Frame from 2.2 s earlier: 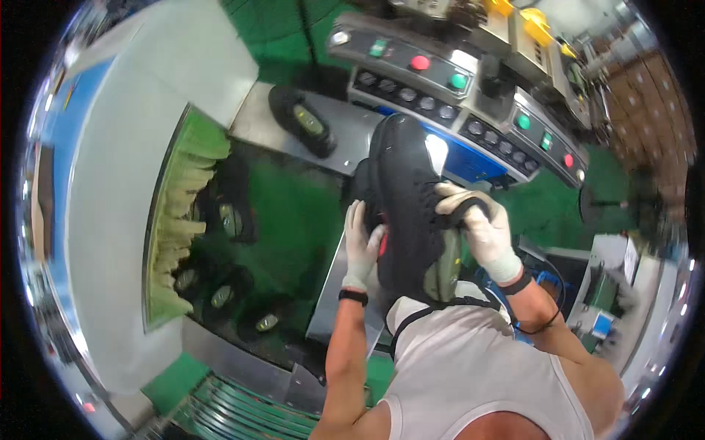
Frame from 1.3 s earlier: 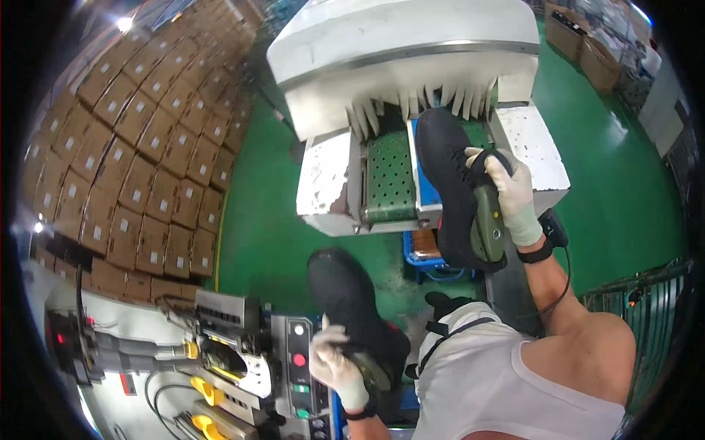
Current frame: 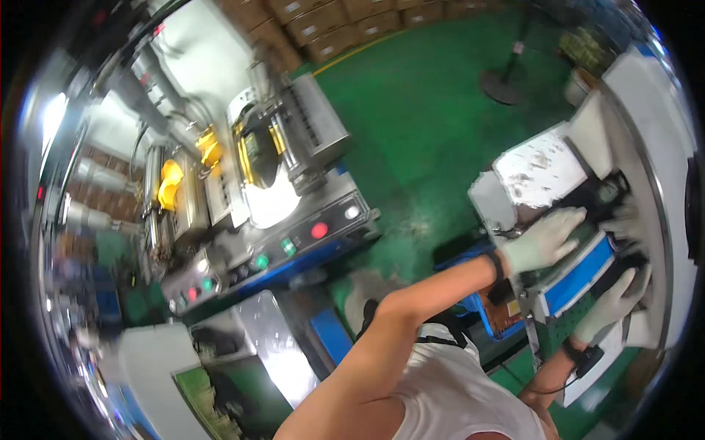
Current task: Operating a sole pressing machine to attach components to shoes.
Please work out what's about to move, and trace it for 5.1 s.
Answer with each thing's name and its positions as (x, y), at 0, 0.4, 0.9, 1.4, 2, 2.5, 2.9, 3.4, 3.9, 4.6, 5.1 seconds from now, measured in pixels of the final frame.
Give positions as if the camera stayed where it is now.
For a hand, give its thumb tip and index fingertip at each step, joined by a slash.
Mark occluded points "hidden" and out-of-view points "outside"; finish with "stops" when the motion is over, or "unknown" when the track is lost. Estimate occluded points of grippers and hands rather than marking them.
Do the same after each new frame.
black shoe on green last: (622, 269) hidden hidden hidden (461, 433) hidden hidden hidden hidden hidden hidden
black shoe on green last: outside outside outside (290, 435) (250, 316) (346, 249) (350, 224) (252, 165) (276, 147) hidden hidden
black shoe on green last: (261, 154) (261, 154) (261, 154) (261, 154) (261, 154) (271, 147) (263, 147) (205, 250) (264, 353) (275, 344) (275, 344)
left hand: (568, 245)/(571, 209) (310, 348)/(293, 340) outside (285, 436)/(285, 436) (209, 308)/(187, 290) (263, 133)/(257, 129) (259, 136)/(258, 135) (191, 263)/(197, 257) (258, 352)/(259, 348) (258, 396)/(251, 404) (250, 392)/(242, 397)
right hand: (626, 266)/(639, 261) (335, 302)/(330, 287) (307, 336)/(309, 327) (272, 399)/(266, 386) (254, 321)/(251, 297) (354, 278)/(370, 249) (354, 248)/(374, 226) (272, 153)/(283, 144) (265, 139)/(278, 131) (307, 240)/(285, 214) (301, 283)/(290, 259)

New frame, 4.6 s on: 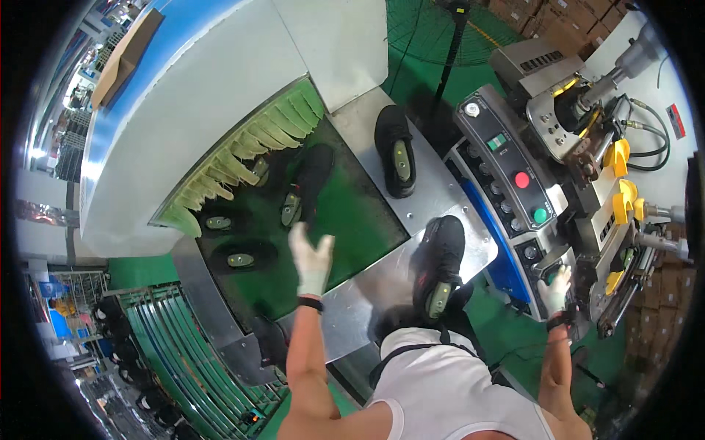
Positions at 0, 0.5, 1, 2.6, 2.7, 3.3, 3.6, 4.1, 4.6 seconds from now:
black shoe on green last: (305, 187) (313, 191) (319, 202) (600, 249) (600, 248) (576, 120) (553, 122) (552, 126) (546, 119)
black shoe on green last: (573, 108) (573, 108) (573, 108) (581, 119) (585, 116) (528, 168) (395, 256) (367, 275) (370, 278)
left hand: (334, 240)/(307, 225) (327, 218)/(305, 199) (318, 189)/(318, 192) (573, 98)/(564, 99) (576, 99)/(567, 99) (474, 176)/(460, 190) (361, 271)/(365, 270) (344, 292)/(341, 290) (343, 288)/(337, 291)
right hand: (540, 281)/(565, 262) (522, 303)/(542, 287) (477, 304)/(491, 286) (601, 281)/(599, 260) (601, 278)/(598, 259) (596, 116)/(590, 114) (565, 97)/(563, 97) (566, 95)/(566, 99) (552, 92)/(556, 101)

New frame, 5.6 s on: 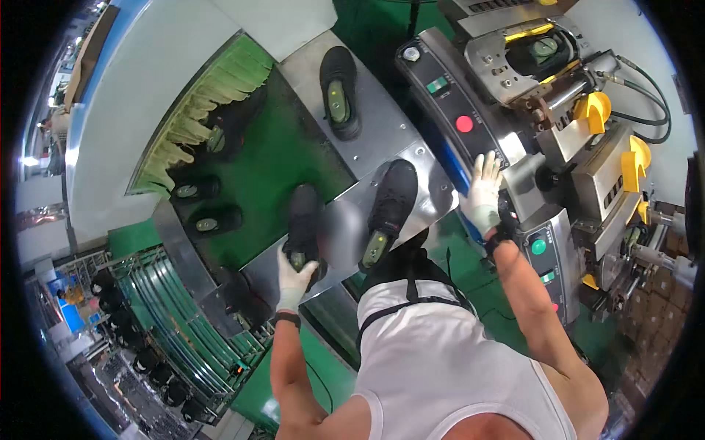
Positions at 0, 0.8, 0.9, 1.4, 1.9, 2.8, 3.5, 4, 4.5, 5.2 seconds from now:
black shoe on green last: (389, 214) (392, 221) (389, 221) (452, 343) outside outside stops
black shoe on green last: (303, 231) (304, 235) (300, 238) (428, 290) (499, 431) outside stops
black shoe on green last: (214, 221) (214, 221) (214, 221) (214, 221) (214, 221) (214, 221) (214, 221) (215, 233) (315, 220) (544, 349)
left hand: (312, 261)/(284, 243) (302, 258)/(291, 244) (291, 251)/(286, 246) (398, 297)/(416, 278) (494, 429)/(511, 422) (442, 304)/(448, 288) (219, 241)/(201, 239) (202, 233)/(200, 231) (338, 247)/(340, 238) (608, 237)/(614, 213)
right hand: (460, 190)/(482, 155) (395, 228)/(411, 223) (402, 235)/(406, 231) (446, 363)/(461, 347) outside outside (140, 391)/(95, 353) (301, 253)/(313, 224) (348, 260)/(355, 227) (531, 372)/(539, 347)

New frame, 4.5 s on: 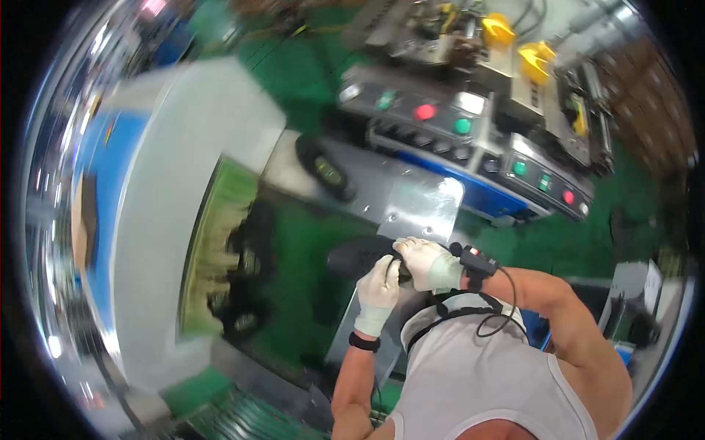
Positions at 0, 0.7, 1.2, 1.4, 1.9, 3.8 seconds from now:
black shoe on green last: (580, 103) (580, 103) (567, 103) (596, 97) (550, 172) (375, 255)
black shoe on green last: (363, 258) (614, 210) (609, 215) (617, 205) (601, 124) (571, 103)
left hand: (395, 264)/(392, 257) (569, 107)/(558, 90) (562, 86)/(558, 88) (584, 94)/(585, 93) (529, 172)/(525, 174) (388, 273)/(362, 284)
right hand: (408, 274)/(397, 246) (609, 237)/(598, 221) (601, 243)/(593, 236) (610, 236)/(607, 226) (608, 122)/(600, 116) (562, 110)/(570, 102)

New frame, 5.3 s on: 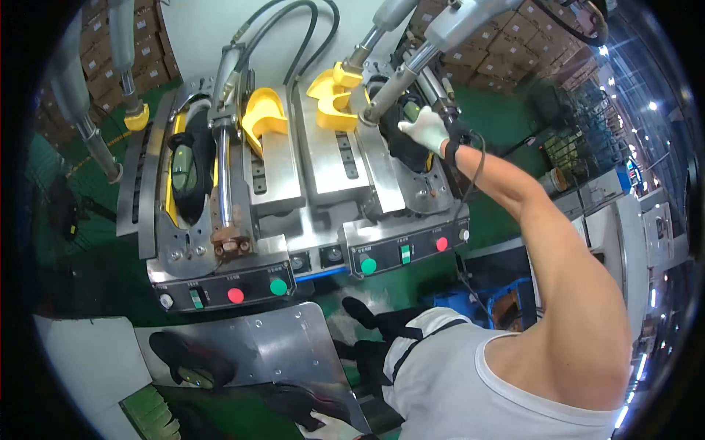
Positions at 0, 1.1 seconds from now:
black shoe on green last: (405, 132) (423, 129)
left hand: (313, 414)/(302, 426) (303, 403)/(289, 414)
right hand: (400, 126)/(422, 117) (395, 328)/(399, 297)

